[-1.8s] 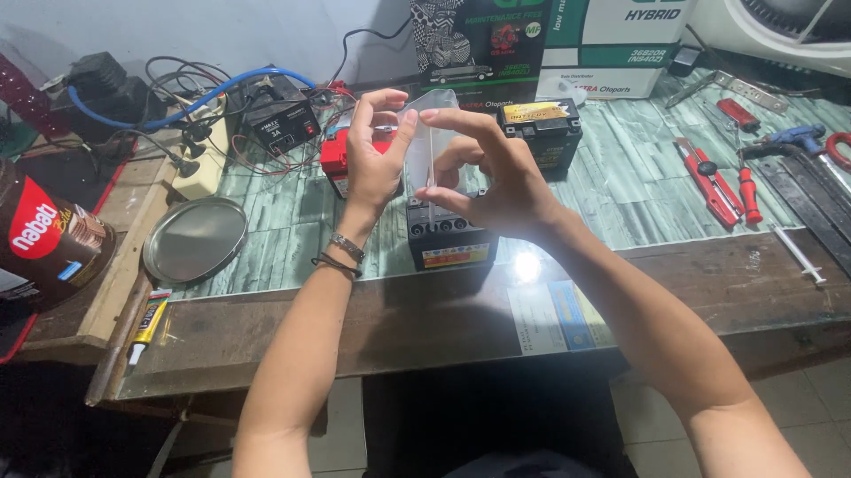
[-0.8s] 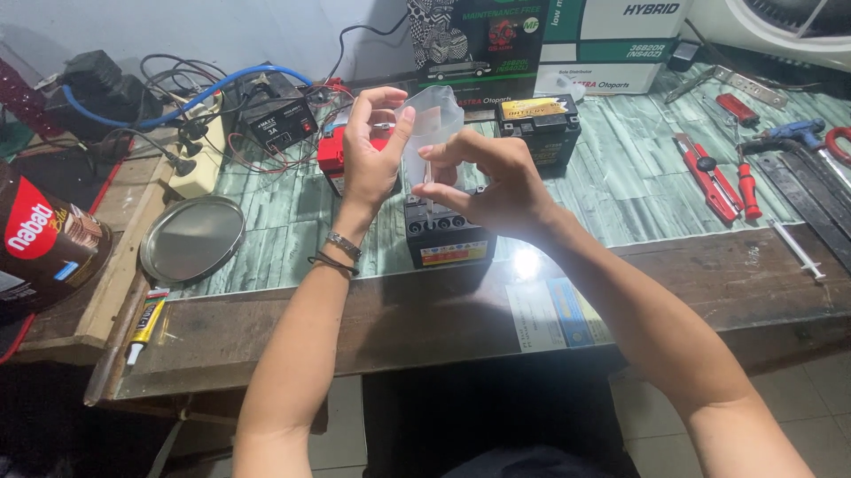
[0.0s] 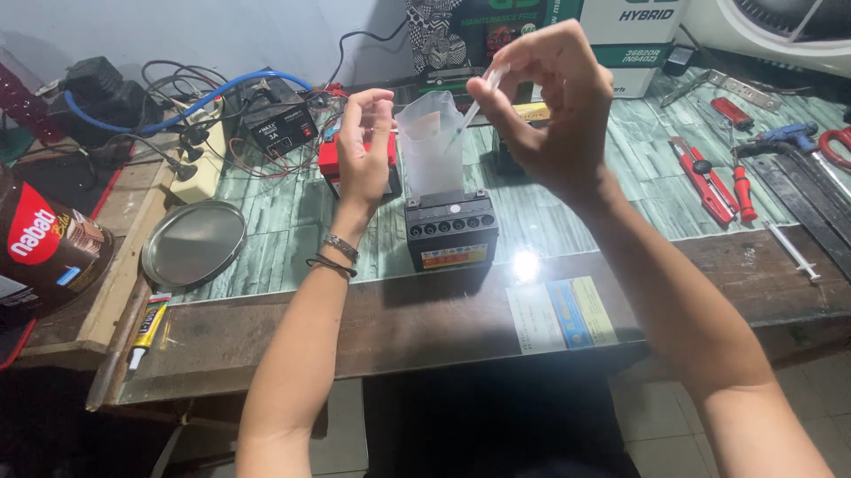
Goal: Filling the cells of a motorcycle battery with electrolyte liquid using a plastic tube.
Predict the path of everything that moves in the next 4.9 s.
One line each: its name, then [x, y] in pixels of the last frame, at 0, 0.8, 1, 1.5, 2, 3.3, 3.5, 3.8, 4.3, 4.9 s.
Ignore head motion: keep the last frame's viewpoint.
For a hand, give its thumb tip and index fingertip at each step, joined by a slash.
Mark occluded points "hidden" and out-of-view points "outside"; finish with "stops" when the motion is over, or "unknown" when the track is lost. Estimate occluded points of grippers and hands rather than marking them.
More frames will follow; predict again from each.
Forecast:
thin clear plastic syringe: [479, 101] [420, 105] [421, 112] [423, 123] [425, 127] [424, 124] [424, 128] [427, 128] stops
left hand: [384, 106]/[392, 100] [411, 117]/[403, 98] [421, 125]/[412, 104] [424, 123]/[412, 100] [427, 126]/[419, 112] [433, 130]/[422, 122] [435, 134]/[425, 128] stops
right hand: [469, 84]/[501, 67] [404, 108]/[428, 81] [403, 117]/[429, 88] [411, 112]/[423, 100] [416, 113]/[432, 106] [407, 113]/[418, 97] [415, 113]/[421, 96] [423, 106]/[424, 93] [428, 99]/[425, 86] [423, 92]/[418, 82]

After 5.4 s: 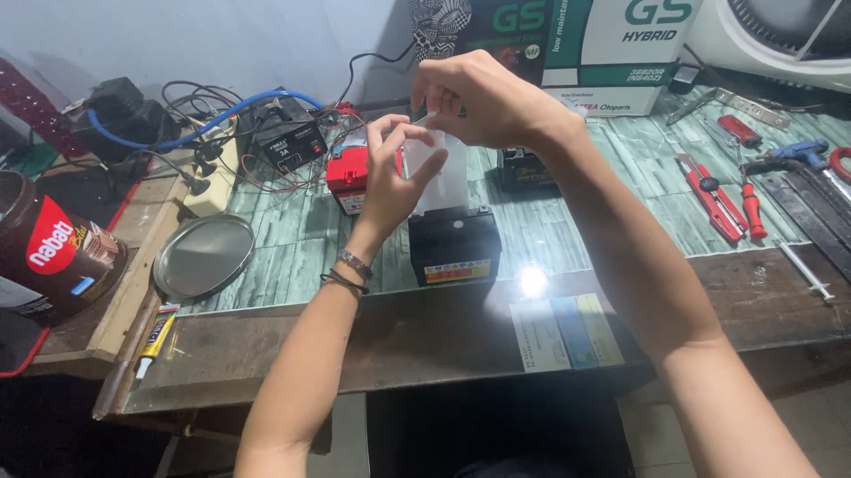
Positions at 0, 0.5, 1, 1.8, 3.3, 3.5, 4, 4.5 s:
thin clear plastic syringe: [437, 139] [438, 144] [437, 142] [441, 132] [422, 101] [427, 102] [432, 93] hidden
left hand: [446, 151]/[432, 147] [445, 159]/[434, 146] [443, 157]/[433, 146] [444, 153]/[436, 151] [410, 130]/[410, 124] [400, 129]/[400, 122] stops
right hand: [433, 115]/[423, 108] [438, 115]/[427, 101] [428, 105]/[425, 92] [436, 88]/[441, 74] [421, 124]/[404, 36] [421, 124]/[406, 32] [426, 106]/[438, 100] unknown

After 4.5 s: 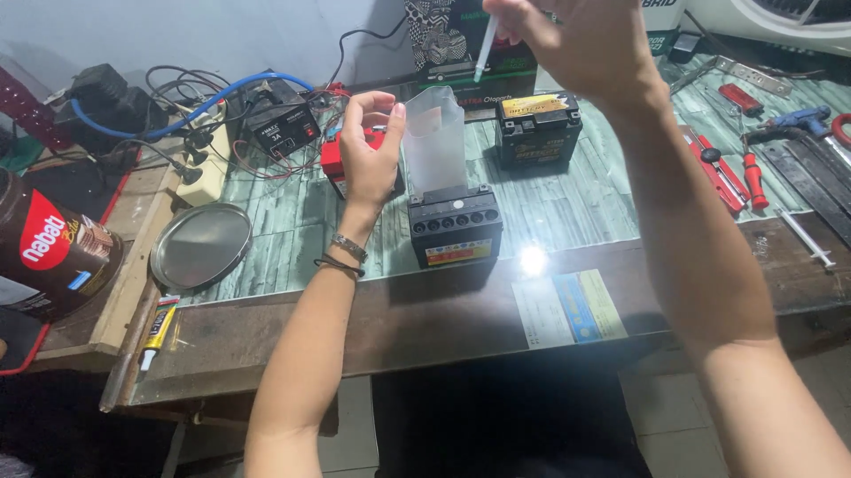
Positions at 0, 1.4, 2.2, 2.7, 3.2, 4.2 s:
thin clear plastic syringe: hidden [513, 132] [498, 155] [499, 159] [495, 167] [491, 183]

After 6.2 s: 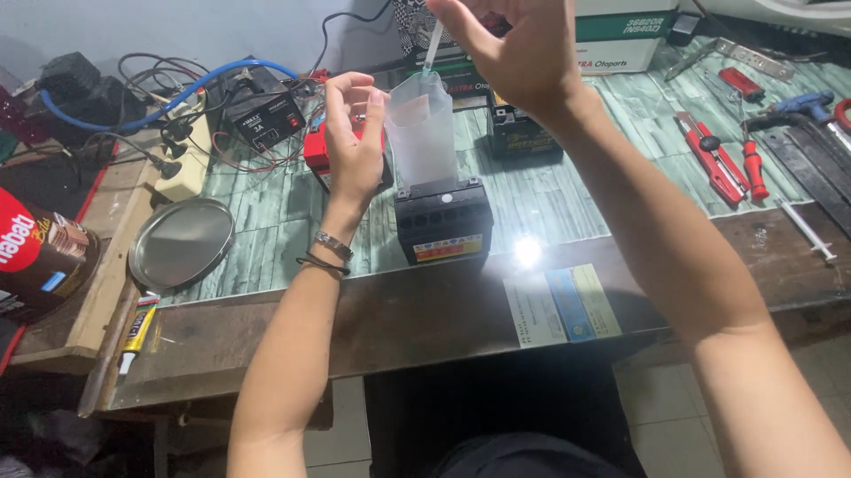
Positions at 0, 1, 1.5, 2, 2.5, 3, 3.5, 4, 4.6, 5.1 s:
thin clear plastic syringe: [436, 36] [405, 105] [410, 109] [413, 112] [418, 112] [419, 108] [421, 101] [416, 99] [399, 83] [400, 72]
left hand: [372, 93]/[372, 85] [419, 112]/[398, 95] [421, 113]/[412, 103] [423, 118]/[410, 124] [425, 121]/[417, 120] [426, 119]/[420, 120] [425, 118]/[418, 125] [430, 120]/[415, 96] [415, 109]/[409, 108] [409, 106]/[404, 101]
right hand: outside/[473, 28] [393, 102]/[401, 99] [402, 105]/[418, 98] [393, 112]/[416, 106] [407, 96]/[416, 75] [407, 70]/[410, 49] [404, 54]/[413, 41] [402, 42]/[411, 42] [390, 105]/[393, 61] [395, 93]/[407, 74]

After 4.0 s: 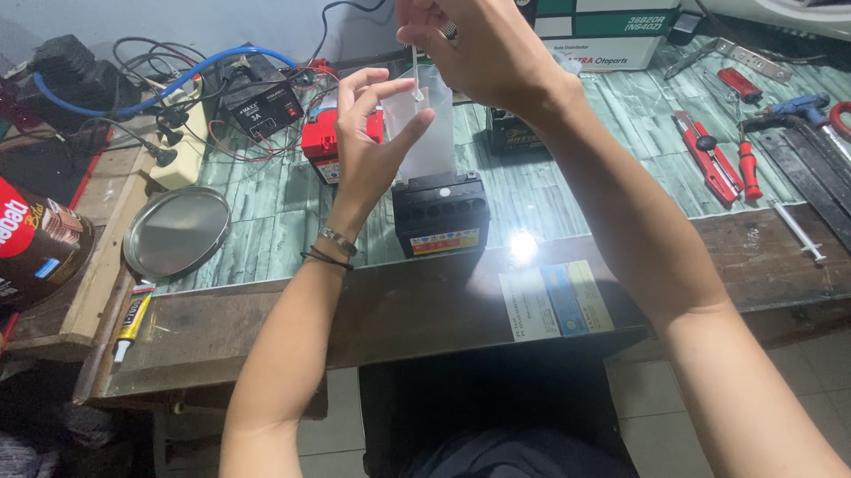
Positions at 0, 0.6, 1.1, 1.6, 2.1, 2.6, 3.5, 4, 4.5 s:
thin clear plastic syringe: [418, 90] [400, 74] [401, 62] [434, 83] [475, 108] [480, 107] [465, 149] [467, 148] [487, 144]
left hand: [431, 112]/[416, 88] [416, 101]/[410, 100] [410, 97]/[405, 92] [391, 96]/[382, 86] [393, 97]/[383, 90] [393, 97]/[383, 91] [394, 97]/[385, 90] [394, 97]/[386, 91] [413, 97]/[403, 90]
right hand: [405, 32]/[414, 32] [391, 96]/[395, 52] [396, 84]/[409, 65] unknown

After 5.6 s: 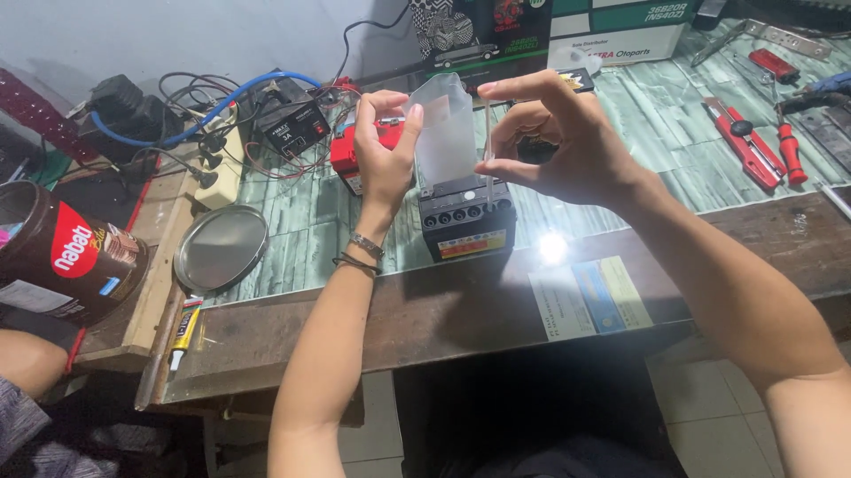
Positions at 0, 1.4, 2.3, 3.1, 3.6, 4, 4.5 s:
thin clear plastic syringe: [489, 153] [489, 175] [469, 44] [434, 112] [435, 117] [436, 114] [441, 114]
left hand: [416, 108]/[406, 102] [418, 104]/[404, 98] [406, 103]/[404, 97] [442, 117]/[430, 107] [443, 121]/[433, 126] stops
right hand: [482, 179]/[487, 94] [486, 164]/[486, 152] [467, 9]/[480, 9] [430, 108]/[443, 105] [402, 122]/[444, 114] [413, 117]/[430, 94] [433, 84]/[425, 61]

